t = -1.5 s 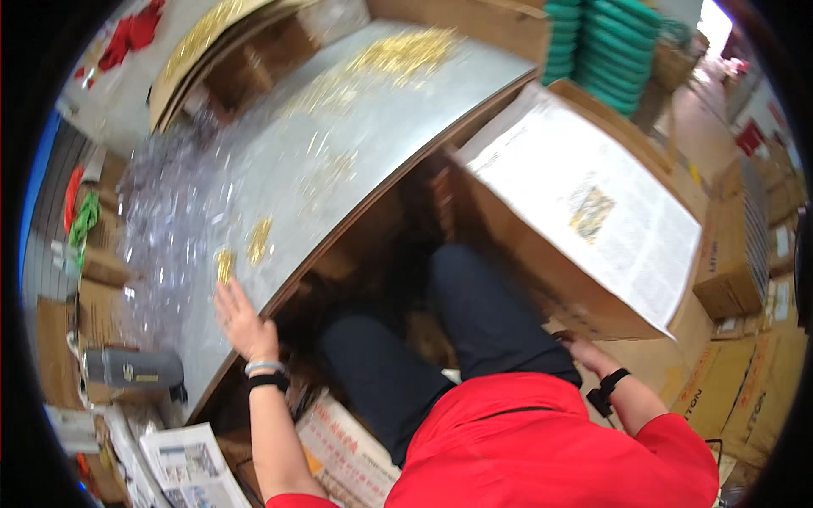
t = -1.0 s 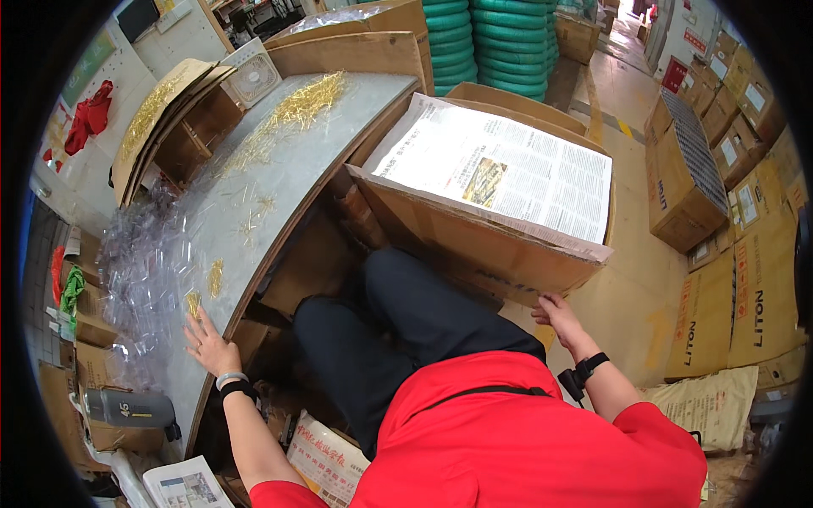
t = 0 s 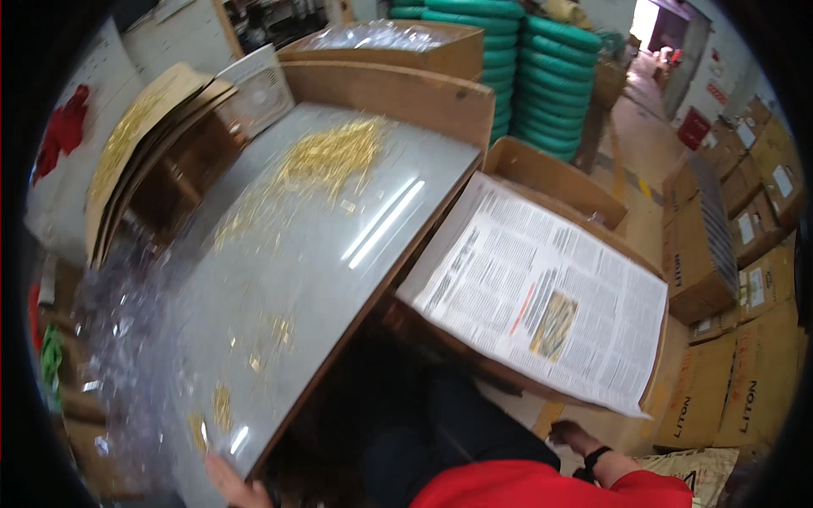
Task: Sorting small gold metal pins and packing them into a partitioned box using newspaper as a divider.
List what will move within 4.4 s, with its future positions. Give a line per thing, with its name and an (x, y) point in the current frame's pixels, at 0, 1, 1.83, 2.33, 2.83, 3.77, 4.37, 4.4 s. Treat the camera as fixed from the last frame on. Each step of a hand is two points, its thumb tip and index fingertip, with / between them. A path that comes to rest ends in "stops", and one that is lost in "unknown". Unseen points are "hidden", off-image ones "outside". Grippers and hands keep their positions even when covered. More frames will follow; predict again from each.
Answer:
cardboard box of packed gold pins: (531, 311) (531, 311) (531, 311) (531, 311) (523, 325) (524, 340) stops
left hand: (237, 473)/(215, 453) (328, 392)/(307, 366) (453, 367)/(446, 378) (358, 385)/(338, 382) (345, 394)/(349, 397) (400, 356)/(398, 357) (403, 351)/(405, 350) (406, 352)/(408, 350)
right hand: (552, 427)/(548, 430) (583, 507)/(579, 506) (634, 449)/(628, 445) (621, 374)/(610, 379) (608, 379)/(604, 376) (630, 393)/(625, 393) (636, 397)/(632, 399) (637, 397)/(634, 399)

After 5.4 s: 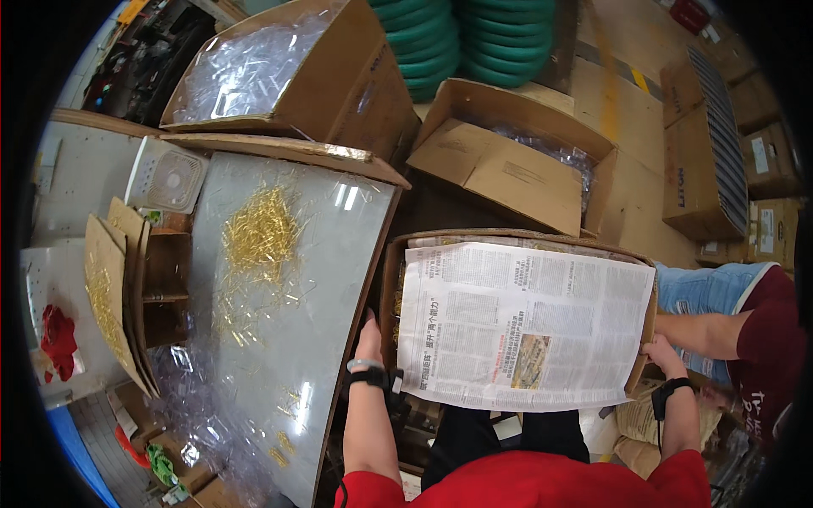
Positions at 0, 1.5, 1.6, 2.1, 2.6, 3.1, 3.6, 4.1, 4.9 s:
cardboard box of packed gold pins: (521, 320) (509, 323) (503, 319) (512, 309) (516, 310) (526, 312) (526, 311) (522, 311) (517, 310)
newspaper sheet: (525, 326) (525, 326) (525, 326) (544, 323) (546, 324) (548, 320) (547, 319) (535, 316) (531, 319)
left hand: (374, 309)/(389, 317) (384, 330)/(385, 330) (376, 337)/(376, 333) (430, 355)/(423, 326) (417, 359)/(408, 327) (436, 393)/(434, 362) (436, 388)/(434, 360) (435, 376)/(429, 347) (440, 375)/(434, 347)
right hand: (642, 350)/(637, 344) (534, 445)/(527, 440) (522, 462)/(511, 459) (537, 442)/(534, 426) (531, 420)/(529, 411) (542, 398)/(539, 388) (555, 398)/(557, 381) (571, 404)/(585, 386) (528, 336)/(537, 308)

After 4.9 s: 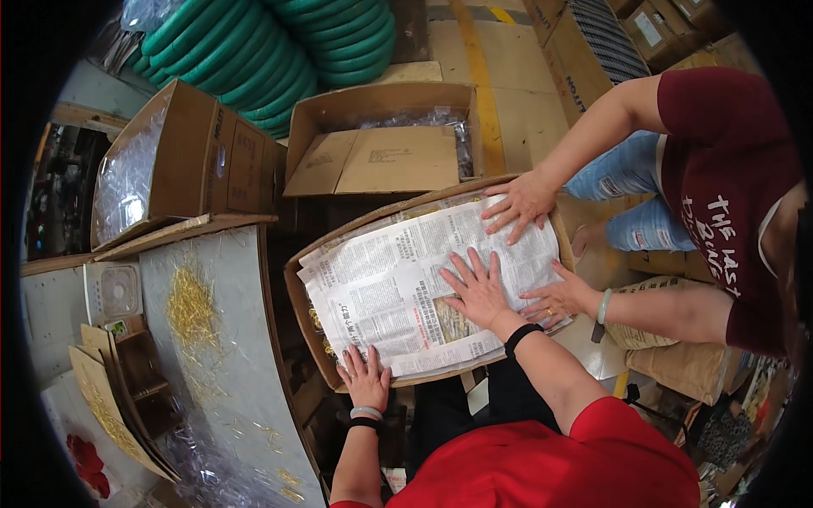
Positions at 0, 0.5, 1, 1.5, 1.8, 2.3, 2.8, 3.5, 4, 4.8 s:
cardboard box of packed gold pins: (429, 282) (428, 289) (422, 294) (428, 292) (412, 300) (429, 282) (434, 282) (424, 291) (408, 290) (409, 302)
newspaper sheet: (432, 286) (433, 292) (433, 294) (435, 287) (418, 299) (399, 304) stops
left hand: (387, 371)/(370, 348) (400, 365)/(373, 347) (404, 354)/(379, 330) (407, 354)/(382, 339) (409, 360)/(384, 347) (377, 368)/(384, 362) (375, 367)/(383, 360) (367, 372)/(377, 366) (346, 368)/(355, 364) (342, 374)/(344, 369)
right hand: (445, 301)/(442, 272) (436, 311)/(434, 279) (461, 338)/(453, 309) (504, 358)/(480, 352) (505, 362)/(485, 357) (533, 333)/(534, 342) (538, 329)/(528, 336) (526, 343)/(523, 342) (508, 356)/(507, 354) (490, 354)/(486, 353)

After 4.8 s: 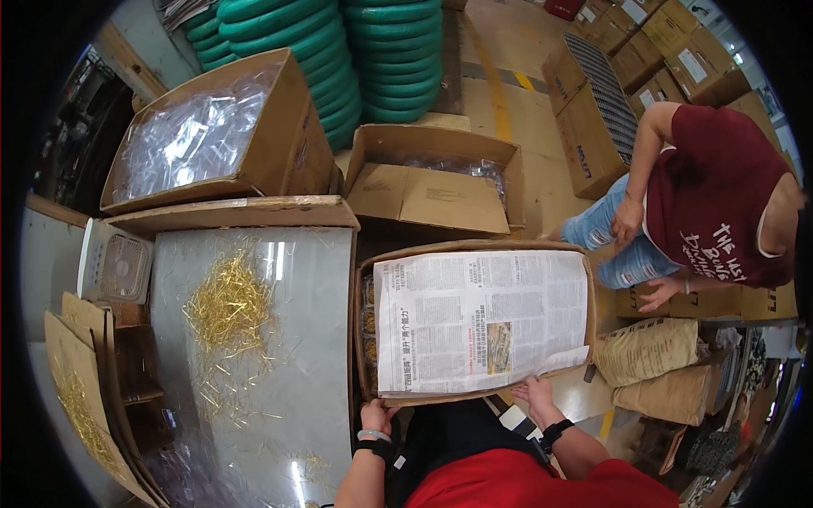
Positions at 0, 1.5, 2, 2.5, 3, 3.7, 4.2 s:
left hand: (381, 398)/(379, 394) (397, 469)/(394, 463) (371, 405)/(382, 409) (379, 392)/(384, 392) (389, 396)/(388, 395) (406, 411)/(406, 409) (423, 413)/(423, 409)
right hand: (526, 375)/(520, 376) (468, 342)/(456, 321) (551, 218)/(580, 175) (473, 319)/(467, 310) (457, 328)/(450, 320) stops

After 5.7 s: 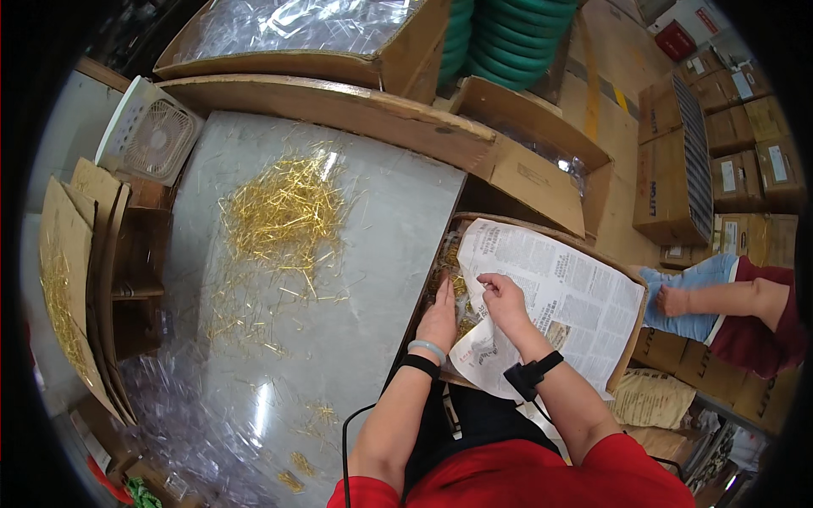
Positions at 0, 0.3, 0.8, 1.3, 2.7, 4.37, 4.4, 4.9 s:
left hand: (445, 316)/(446, 281) (450, 312)/(449, 275) (454, 311)/(450, 275) (454, 311)/(453, 276) (456, 318)/(457, 280) (429, 394)/(416, 368) (424, 398)/(411, 373) (373, 421)/(361, 402)
right hand: (485, 293)/(480, 279) (483, 297)/(476, 284) (492, 289)/(483, 280) (470, 280)/(473, 276) (478, 285)/(481, 281) (532, 360)/(534, 341) (537, 365)/(540, 346) (512, 400)/(516, 388)

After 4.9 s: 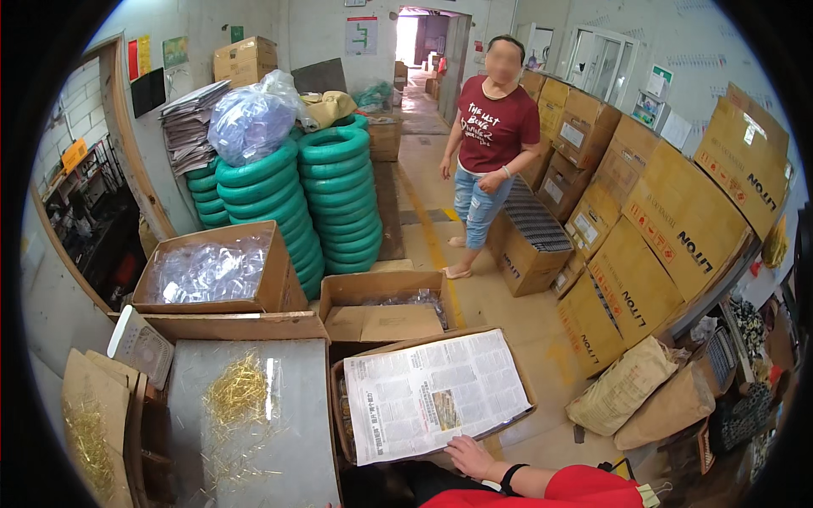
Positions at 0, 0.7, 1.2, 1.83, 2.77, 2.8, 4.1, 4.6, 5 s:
left hand: outside/(337, 505) outside outside outside outside outside outside outside outside
right hand: (452, 460)/(446, 450) (442, 476)/(432, 468) (449, 476)/(439, 468) (461, 465)/(459, 441) (495, 507)/(489, 504) (495, 507)/(490, 504) (415, 486)/(412, 479) (385, 501)/(374, 496) outside

